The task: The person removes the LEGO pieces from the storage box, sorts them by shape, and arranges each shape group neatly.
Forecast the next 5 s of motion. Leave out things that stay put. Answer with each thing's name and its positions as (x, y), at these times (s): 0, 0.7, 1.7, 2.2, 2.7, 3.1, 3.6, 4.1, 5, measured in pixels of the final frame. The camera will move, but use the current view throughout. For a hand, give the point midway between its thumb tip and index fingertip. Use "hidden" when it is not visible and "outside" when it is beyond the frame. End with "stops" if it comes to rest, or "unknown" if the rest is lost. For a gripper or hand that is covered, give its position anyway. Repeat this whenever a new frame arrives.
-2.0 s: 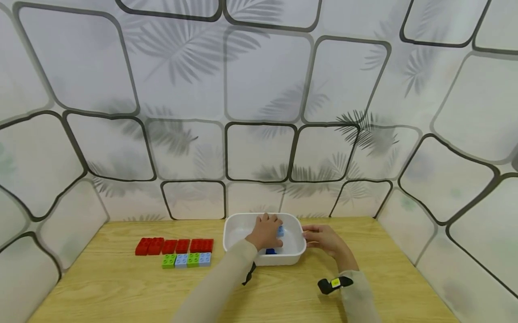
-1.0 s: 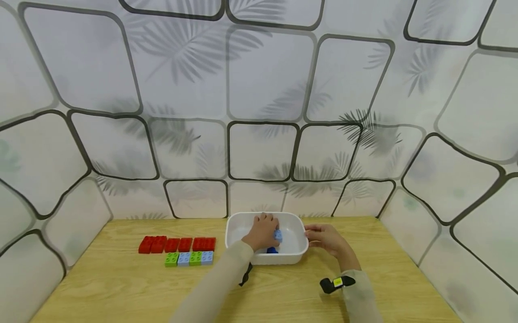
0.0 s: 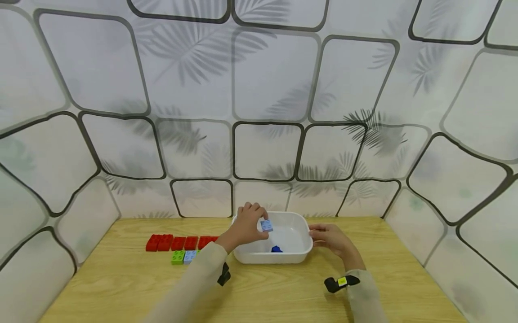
light blue square LEGO brick: (266, 225) (220, 225) (167, 245) (164, 254) stops
left hand: (267, 228) (221, 227) (170, 248) (167, 257) (166, 259) (166, 258) (175, 248) (211, 230) (272, 235)

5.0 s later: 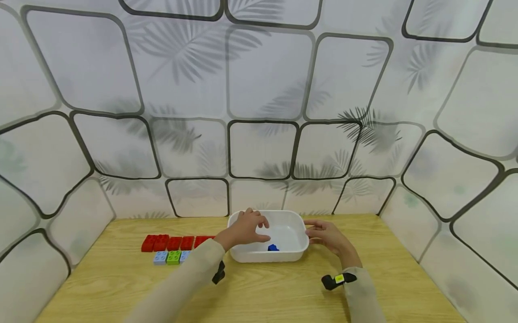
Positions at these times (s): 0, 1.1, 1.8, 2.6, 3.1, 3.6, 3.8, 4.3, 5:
dark blue square LEGO brick: (273, 248) (269, 242) (269, 239) (257, 227) (225, 225) (191, 227) (181, 227) (155, 235) (144, 251)
left hand: (268, 234) (271, 242) (269, 242) (259, 229) (226, 227) (192, 229) (182, 229) (155, 238) (144, 254)

